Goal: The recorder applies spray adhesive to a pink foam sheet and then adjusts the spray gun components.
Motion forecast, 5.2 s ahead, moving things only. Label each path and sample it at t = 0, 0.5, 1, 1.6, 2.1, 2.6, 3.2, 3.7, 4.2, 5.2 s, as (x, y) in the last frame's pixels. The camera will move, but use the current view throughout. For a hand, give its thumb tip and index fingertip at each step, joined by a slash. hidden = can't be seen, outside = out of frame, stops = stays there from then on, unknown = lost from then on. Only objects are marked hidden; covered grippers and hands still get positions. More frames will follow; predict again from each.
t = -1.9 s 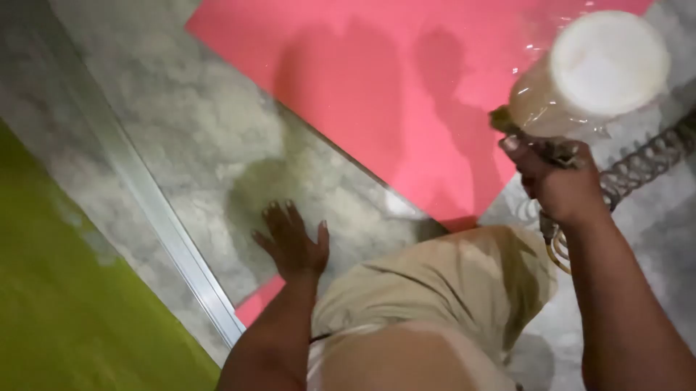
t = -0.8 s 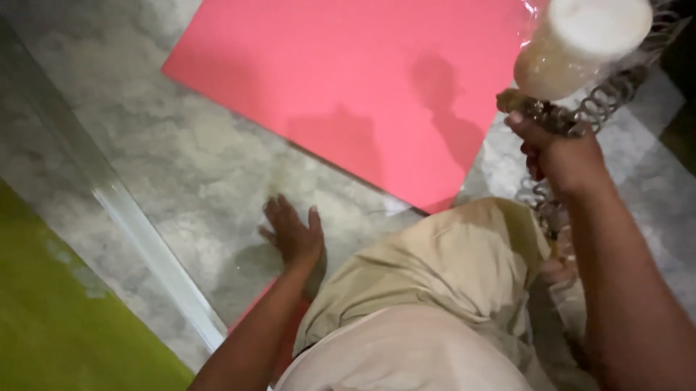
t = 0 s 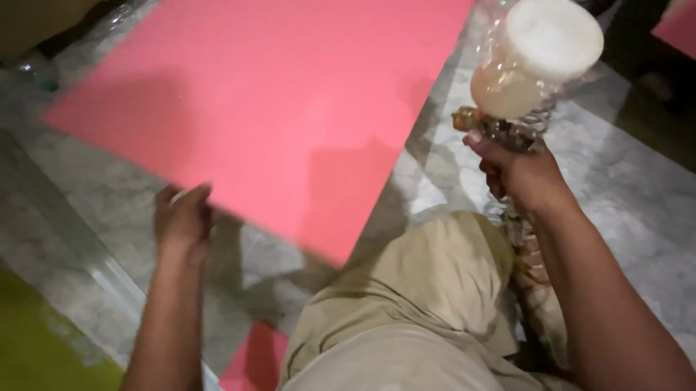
large pink foam sheet: (277, 87) (206, 141) (200, 152) (208, 146) (215, 139) stops
spray gun with white cup and coiled hose: (506, 112) (453, 137) (431, 155) (466, 121) (438, 160) (440, 150) (436, 156) (432, 165) (454, 158) (494, 130)
left hand: (205, 187)/(192, 178) (135, 279)/(107, 288) (142, 271)/(101, 285) (150, 269)/(108, 288) (204, 241)/(144, 241) (254, 222)/(207, 201) (361, 203)/(313, 138) (470, 182)/(381, 76) (498, 171)/(380, 43) (536, 139)/(477, 22)
right hand: (469, 137)/(472, 134) (427, 161)/(447, 172) (414, 185)/(424, 189) (444, 145)/(453, 151) (423, 185)/(416, 172) (431, 174)/(432, 170) (428, 185)/(423, 175) (446, 198)/(450, 170) (482, 176)/(480, 168) (507, 151)/(514, 145)

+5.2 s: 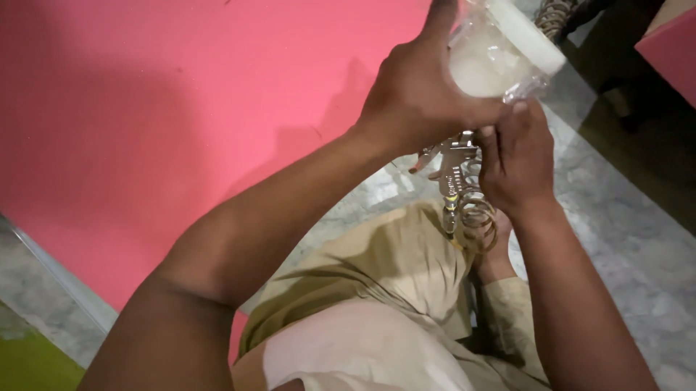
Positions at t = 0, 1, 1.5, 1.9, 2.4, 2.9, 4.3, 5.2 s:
spray gun with white cup and coiled hose: (470, 98) (461, 96) (462, 96) (459, 99) (452, 100) (428, 114) (414, 146) (405, 148)
left hand: (507, 104)/outside (496, 109)/outside (494, 112)/outside (492, 113)/outside (480, 113)/outside (443, 142)/(369, 32) (310, 242)/(309, 222) (313, 235)/(311, 215)
right hand: (480, 123)/(487, 119) (472, 122)/(480, 117) (465, 121)/(477, 114) (471, 119)/(478, 121) (468, 132)/(459, 116) (420, 158)/(420, 156) (392, 173)/(400, 177) (390, 168)/(389, 166)

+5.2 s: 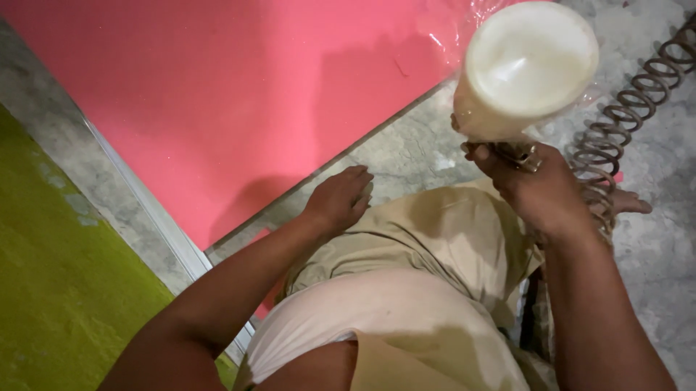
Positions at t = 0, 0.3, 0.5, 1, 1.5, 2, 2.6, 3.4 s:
spray gun with white cup and coiled hose: (502, 130) (497, 132) (502, 129) (505, 135) (517, 118) (521, 117) (513, 123) (492, 137)
left hand: (367, 198)/(369, 177) (369, 195)/(371, 176) (374, 194)/(375, 176) (404, 195)/(405, 171) (397, 190)/(395, 168) (403, 195)/(404, 172) (404, 201)/(403, 181) (398, 203)/(397, 183)
right hand: (478, 151)/(475, 146) (463, 156)/(466, 142) (463, 155)/(468, 140) (462, 159)/(465, 128) (478, 150)/(477, 144) (469, 150)/(476, 130) (466, 146)/(464, 129) (459, 157)/(460, 148)

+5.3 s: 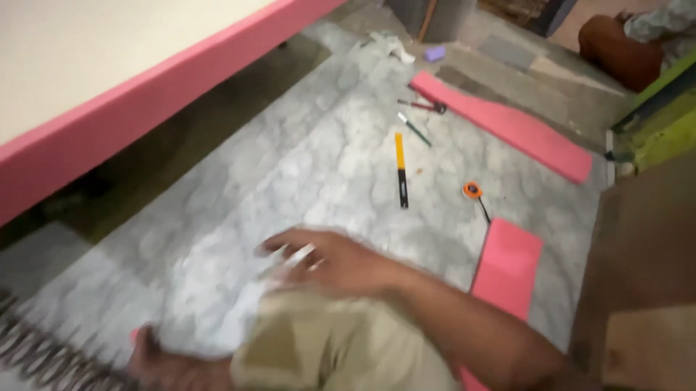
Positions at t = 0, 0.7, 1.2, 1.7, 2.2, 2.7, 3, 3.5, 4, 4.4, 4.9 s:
red-handled pincers: (424, 105) (424, 105) (453, 96) (423, 104) hidden hidden hidden outside hidden hidden hidden
right hand: (286, 278)/(273, 254) (412, 133)/(424, 126) (459, 142)/(475, 127) (464, 136)/(463, 125) (270, 285)/(250, 276) outside outside outside outside outside outside

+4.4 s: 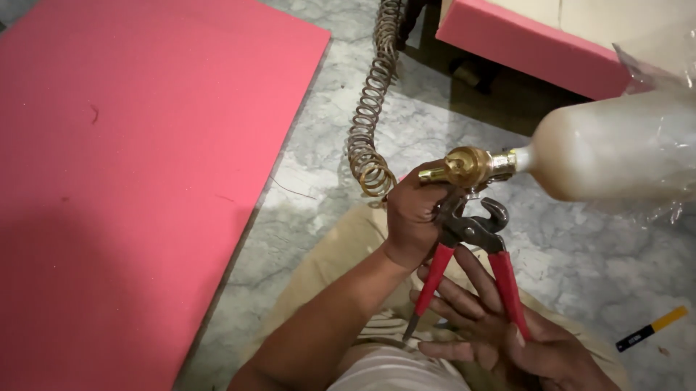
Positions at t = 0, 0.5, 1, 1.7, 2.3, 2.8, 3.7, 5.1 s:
spray gun with white cup and coiled hose: (524, 161) (527, 167) (530, 183) (532, 180) (532, 171) (531, 175) (525, 175) (536, 183)
red-handled pincers: (470, 261) (474, 262) (475, 268) (476, 270) (486, 277) (482, 275) (486, 281) (490, 273)
left hand: (465, 198)/(464, 181) (469, 206)/(470, 184) (476, 216)/(473, 194) (472, 206)/(475, 196) (476, 205)/(478, 195) (485, 212)/(484, 190) (480, 224)/(475, 189) (491, 215)/(486, 188)
right hand: (519, 334)/(470, 253) (512, 334)/(463, 258) (513, 375)/(423, 287) (527, 383)/(446, 256) (509, 310)/(449, 266) (528, 315)/(442, 272) (507, 341)/(440, 277) (521, 382)/(435, 277)

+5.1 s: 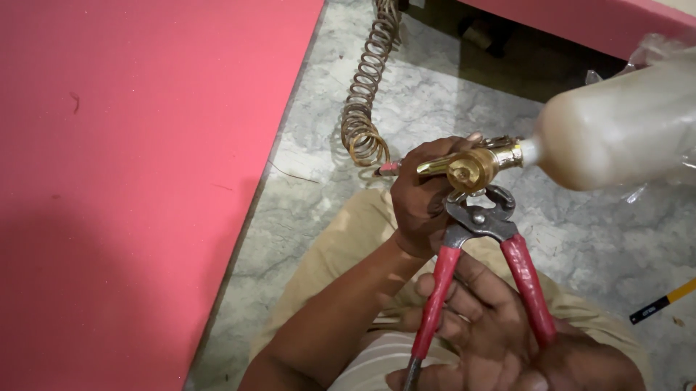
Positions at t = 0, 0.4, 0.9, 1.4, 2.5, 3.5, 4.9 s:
spray gun with white cup and coiled hose: (531, 152) (529, 153) (506, 123) (445, 95) (473, 156) (471, 167) (470, 172)
red-handled pincers: (481, 261) (486, 263) (518, 277) (502, 287) (477, 265) (476, 273) (468, 286)
left hand: (482, 189)/(477, 160) (475, 184)/(466, 138) (464, 163)/(463, 145) (432, 161)/(431, 115) (443, 169)/(430, 89) (430, 158)/(430, 126) (427, 169)/(429, 131)
right hand: (516, 370)/(425, 259) (519, 301)/(447, 261) (524, 288)/(478, 262) (527, 384)/(479, 268) (513, 360)/(471, 249) (515, 378)/(481, 268) (486, 344)/(465, 281)

